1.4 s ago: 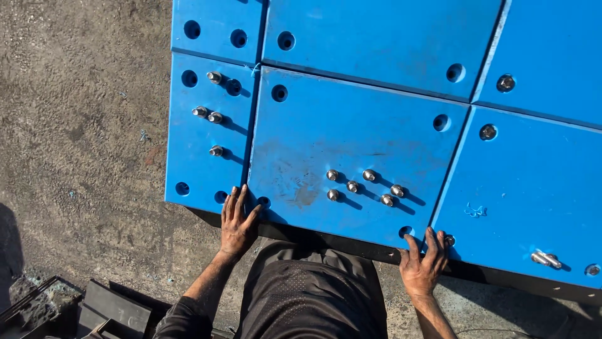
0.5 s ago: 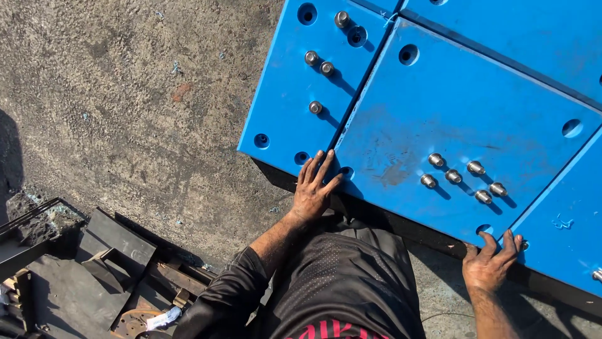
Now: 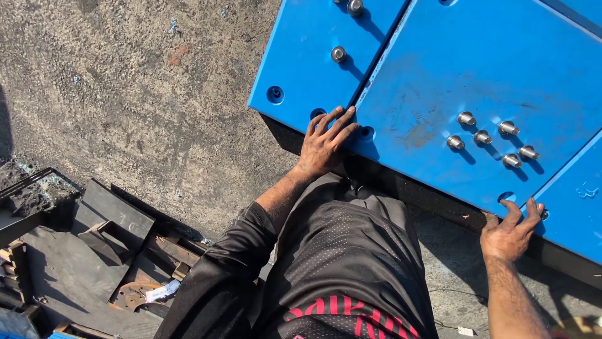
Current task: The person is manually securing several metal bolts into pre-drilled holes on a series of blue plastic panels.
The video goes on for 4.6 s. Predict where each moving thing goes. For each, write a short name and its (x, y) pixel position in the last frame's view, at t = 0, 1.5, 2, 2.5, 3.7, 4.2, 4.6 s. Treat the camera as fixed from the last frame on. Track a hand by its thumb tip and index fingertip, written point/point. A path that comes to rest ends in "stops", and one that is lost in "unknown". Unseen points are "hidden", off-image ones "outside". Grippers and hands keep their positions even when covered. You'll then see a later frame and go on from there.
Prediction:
steel hex bolt: (512, 161) (512, 161) (509, 158) outside outside outside outside
steel hex bolt: (455, 142) (455, 142) (455, 132) (440, 124) (431, 90) (425, 83) (429, 85)
left hand: (342, 146)/(356, 122) (415, 136)/(419, 117) (446, 137)/(450, 127) (436, 136)/(440, 121) (430, 99)/(425, 87) (425, 92)/(417, 83) (429, 93)/(421, 83)
right hand: (487, 212)/(505, 206) (503, 193)/(510, 190) (483, 154)/(494, 153) outside outside (601, 108)/outside (595, 112)/outside

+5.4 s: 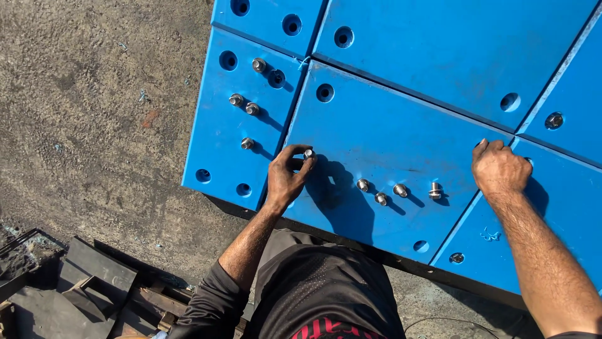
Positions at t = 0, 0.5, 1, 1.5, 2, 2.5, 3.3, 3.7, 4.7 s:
steel hex bolt: (483, 148) (485, 152) (488, 151) (492, 150) (497, 149) stops
steel hex bolt: (308, 153) (290, 179) (289, 183) (265, 193) (285, 203) (334, 89) (339, 76) (338, 73) (346, 70)
steel hex bolt: (382, 199) (382, 199) (382, 199) (382, 199) (382, 199) (382, 199) (433, 253) (438, 266) (428, 236)
left hand: (312, 158)/(308, 148) (293, 184)/(289, 174) (296, 191)/(289, 173) (272, 199)/(269, 189) (288, 208)/(286, 196) (331, 94)/(335, 84) (337, 79)/(333, 73) (336, 76)/(332, 71) (338, 72)/(348, 69)
right hand: (481, 147)/(496, 159) (483, 151)/(501, 163) (489, 151)/(503, 162) (510, 148)/(515, 166) (397, 204)/(413, 195) (385, 206)/(398, 198) (416, 239)/(422, 239) (420, 255)/(426, 253) (411, 229)/(422, 225)

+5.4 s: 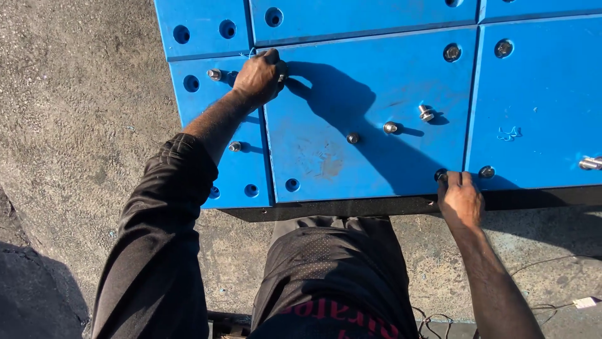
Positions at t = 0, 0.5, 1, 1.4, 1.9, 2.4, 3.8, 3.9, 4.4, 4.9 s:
steel hex bolt: (281, 75) (279, 68) (282, 64) (282, 63) (283, 63) (285, 61) (289, 63) (291, 66) (289, 64) (289, 69)
steel hex bolt: (442, 176) (440, 171) (441, 172) (442, 169) (442, 170) (443, 168) (446, 168) (450, 168) (449, 165) (450, 171)
left hand: (280, 82)/(281, 70) (274, 73)/(285, 67) (282, 71)/(282, 59) (282, 69)/(280, 60) (282, 69)/(283, 60) (283, 71)/(283, 59) (286, 76)/(289, 63) (288, 76)/(292, 65) (292, 68)/(290, 57) (276, 72)/(290, 69)
right hand: (442, 181)/(449, 175) (438, 170)/(448, 176) (443, 176)/(450, 177) (437, 173)/(450, 172) (441, 175)/(451, 173) (444, 169)/(453, 175) (445, 171)/(457, 174) (448, 170)/(457, 175) (450, 163)/(458, 174) (445, 160)/(452, 178)

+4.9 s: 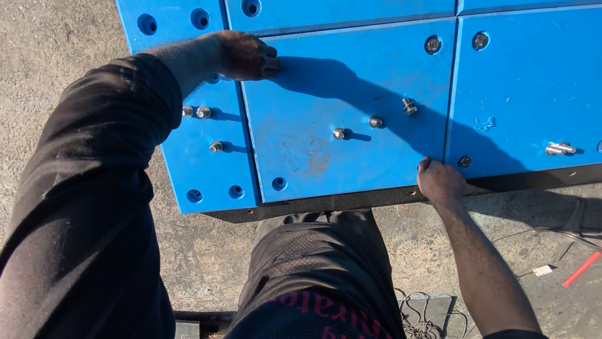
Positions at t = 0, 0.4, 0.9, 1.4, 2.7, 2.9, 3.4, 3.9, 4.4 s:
steel hex bolt: (426, 173) (424, 179) (422, 187) stops
steel hex bolt: (409, 106) (416, 111) (382, 175) (295, 185) (302, 191) (293, 188) (291, 191) (291, 194) (302, 192)
left hand: (255, 71)/(269, 67) (290, 145)/(287, 137) (278, 203)/(276, 181) (281, 199)/(274, 175) (173, 202)/(173, 195) (173, 202)/(175, 195) (169, 201)/(173, 193) stops
right hand: (424, 160)/(430, 178) (406, 114)/(425, 100) (379, 177)/(385, 163) (299, 186)/(300, 175) (305, 194)/(311, 188) (294, 188)/(302, 187) (291, 189)/(303, 194) (289, 192)/(307, 194) (300, 188)/(313, 194)

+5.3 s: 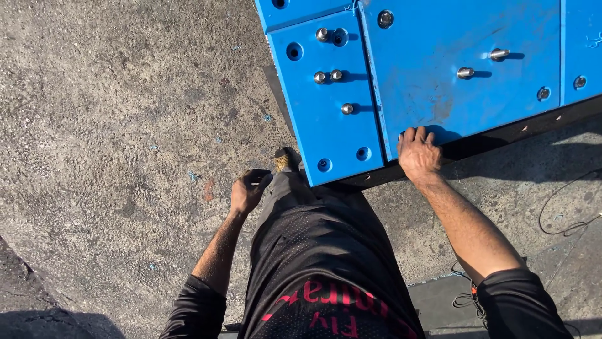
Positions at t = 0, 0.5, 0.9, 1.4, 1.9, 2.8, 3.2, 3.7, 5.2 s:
steel hex bolt: (404, 134) (400, 134) (402, 137) (401, 142) (401, 133) (412, 131) (427, 113) (422, 117) (425, 126)
left hand: (270, 178)/(267, 173) (270, 181)/(267, 175) (269, 181)/(267, 177) (271, 180)/(268, 176) (276, 179)/(272, 175) (293, 172)/(289, 167) (345, 164)/(337, 161) (412, 139)/(407, 125) (397, 130)/(400, 126)
right hand: (399, 140)/(412, 139) (397, 131)/(414, 134) (398, 140)/(410, 141) (399, 143)/(414, 140) (397, 134)/(410, 133) (404, 132)/(417, 127) (416, 112)/(428, 113) (440, 166)/(446, 167) (424, 178)/(426, 183)

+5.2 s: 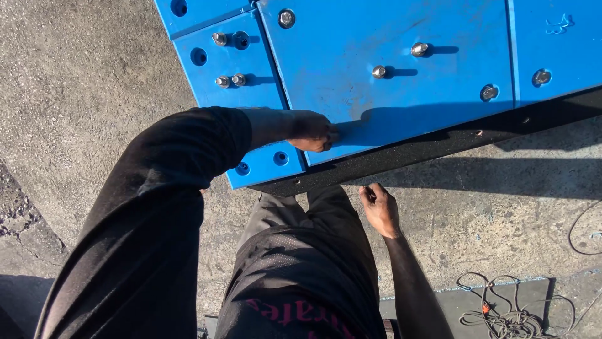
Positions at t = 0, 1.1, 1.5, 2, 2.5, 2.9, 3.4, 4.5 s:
steel hex bolt: (333, 135) (329, 132) (325, 94) (312, 91) stops
flat steel washer: hidden (333, 138) (325, 134) (345, 110) (324, 137) stops
narrow blue plastic panel: (241, 102) (241, 102) (241, 102) (241, 102) (241, 102) (241, 102) (309, 118) (356, 115)
left hand: (313, 137)/(317, 132) (332, 128)/(322, 121) (322, 102)/(317, 94) (275, 159)/(274, 153) (230, 140)/(213, 132) (239, 160)/(231, 158) (255, 108)/(241, 95) (362, 52)/(337, 48)
right hand: (360, 188)/(365, 194) (355, 172)/(361, 172) (329, 147)/(335, 132) (370, 107)/(377, 105) (339, 160)/(344, 160) (305, 210)/(309, 207) (316, 197)/(338, 192) (349, 183)/(357, 200)

